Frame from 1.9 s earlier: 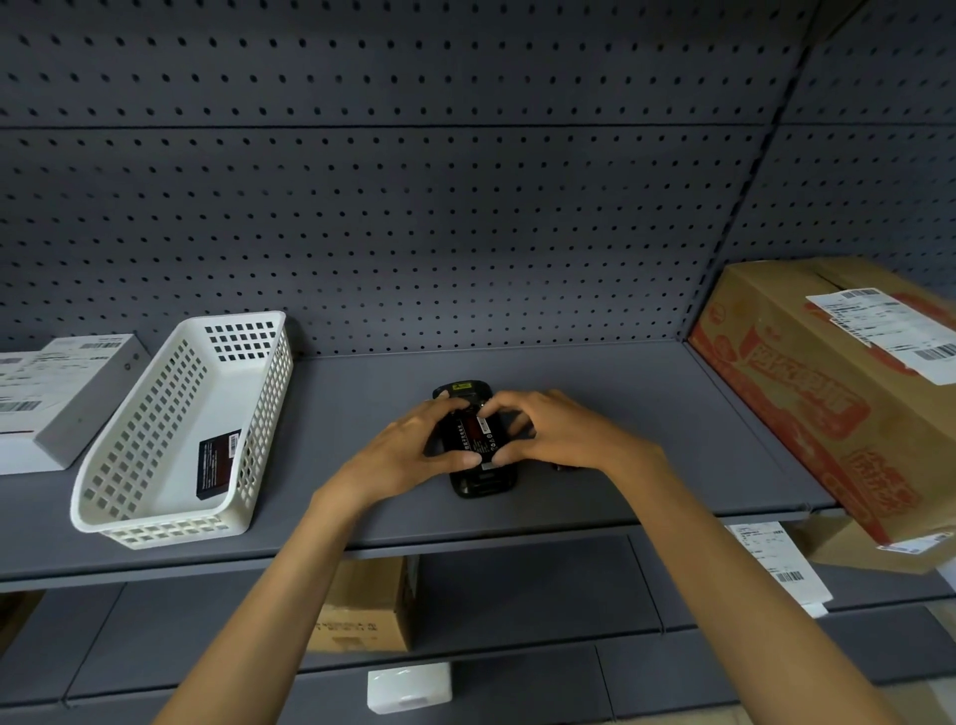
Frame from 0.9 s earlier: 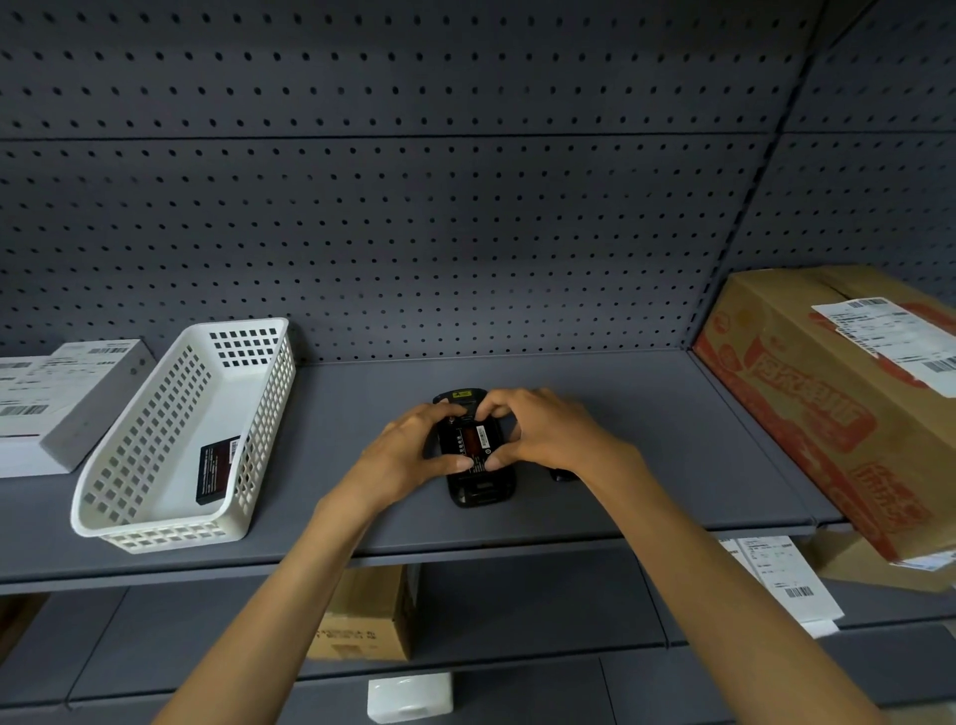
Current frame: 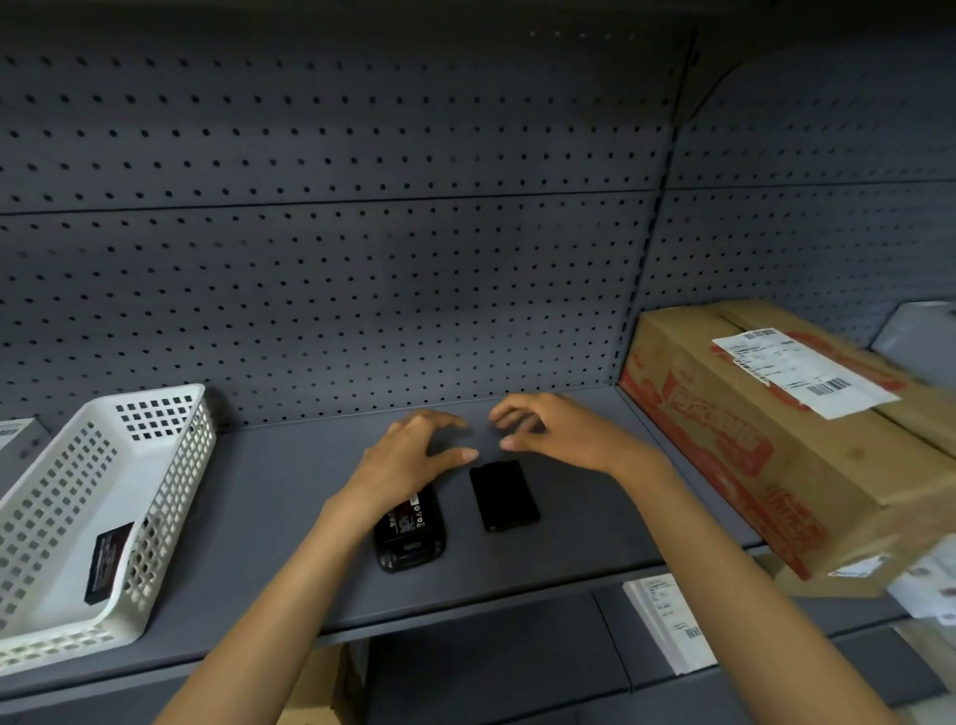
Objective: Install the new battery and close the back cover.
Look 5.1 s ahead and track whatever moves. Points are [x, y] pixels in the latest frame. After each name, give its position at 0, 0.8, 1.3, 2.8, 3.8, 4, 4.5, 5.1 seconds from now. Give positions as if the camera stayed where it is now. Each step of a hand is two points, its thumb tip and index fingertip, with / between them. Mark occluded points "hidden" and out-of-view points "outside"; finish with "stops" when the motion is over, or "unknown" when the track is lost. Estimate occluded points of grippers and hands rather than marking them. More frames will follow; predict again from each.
black back cover: [503, 495] [501, 488] [486, 463] [394, 490] [398, 499] stops
left hand: [479, 452]/[469, 422] [492, 506]/[493, 446] [466, 448]/[474, 419] [381, 470]/[388, 441] [383, 476]/[392, 448] [384, 478]/[393, 450] stops
right hand: [501, 445]/[491, 422] [515, 529]/[490, 447] [485, 432]/[480, 418] [402, 454]/[402, 444] [406, 462]/[405, 451] [406, 464]/[406, 453] [407, 471]/[407, 461] [405, 477]/[405, 462]

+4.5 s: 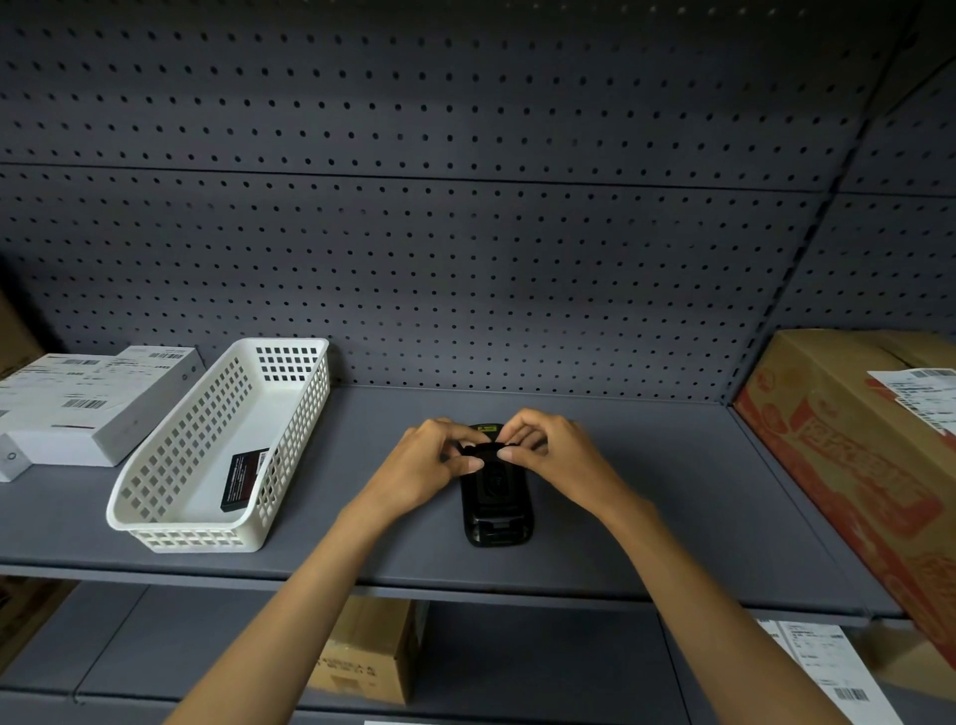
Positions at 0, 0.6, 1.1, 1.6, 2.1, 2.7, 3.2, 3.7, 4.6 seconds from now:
left hand: [479, 461]/[489, 435] [479, 461]/[488, 436] [479, 463]/[488, 438] [480, 466]/[487, 441] [482, 464]/[479, 419] [479, 465]/[475, 420] [469, 487]/[484, 457] [466, 488]/[485, 456] [470, 466]/[470, 420]
right hand: [500, 452]/[502, 443] [497, 458]/[499, 444] [498, 467]/[499, 448] [498, 470]/[499, 450] [503, 472]/[498, 444] [500, 472]/[492, 445] [515, 485]/[497, 454] [517, 482]/[497, 454] [473, 476]/[467, 416]

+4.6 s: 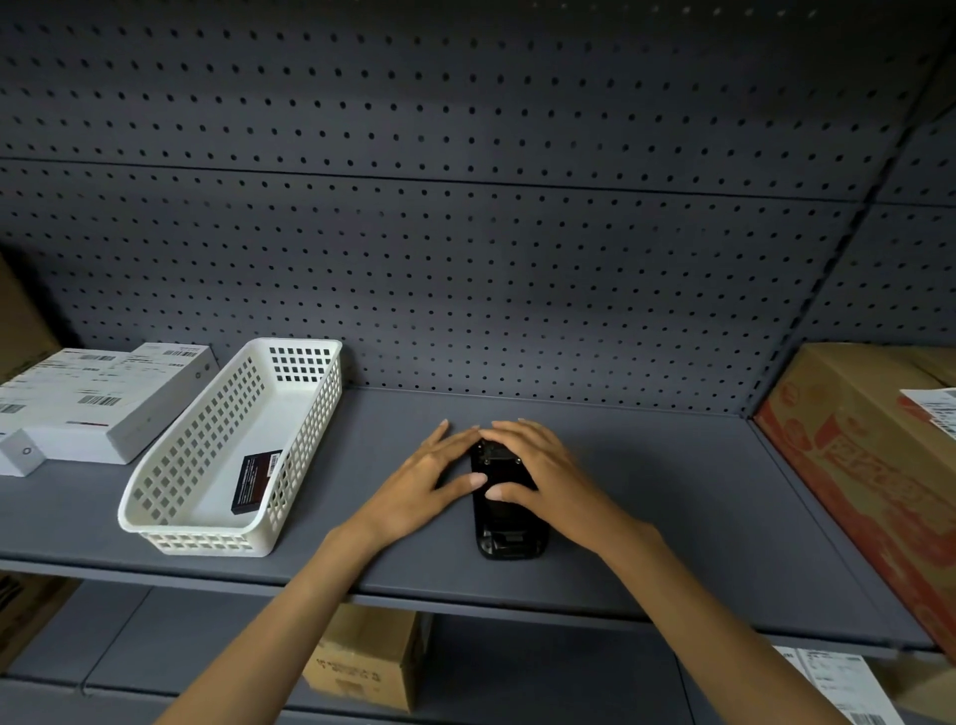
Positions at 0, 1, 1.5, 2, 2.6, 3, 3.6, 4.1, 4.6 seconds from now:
left hand: [483, 476]/[483, 427] [481, 466]/[482, 428] [484, 471]/[484, 427] [488, 480]/[486, 428] [490, 486]/[485, 428] [490, 489]/[485, 428] [500, 483]/[496, 421] [515, 489]/[508, 425] [516, 489]/[507, 425]
right hand: [486, 486]/[481, 424] [486, 472]/[481, 450] [489, 473]/[480, 449] [489, 474]/[482, 453] [494, 470]/[482, 452] [495, 466]/[479, 454] [521, 475]/[516, 436] stops

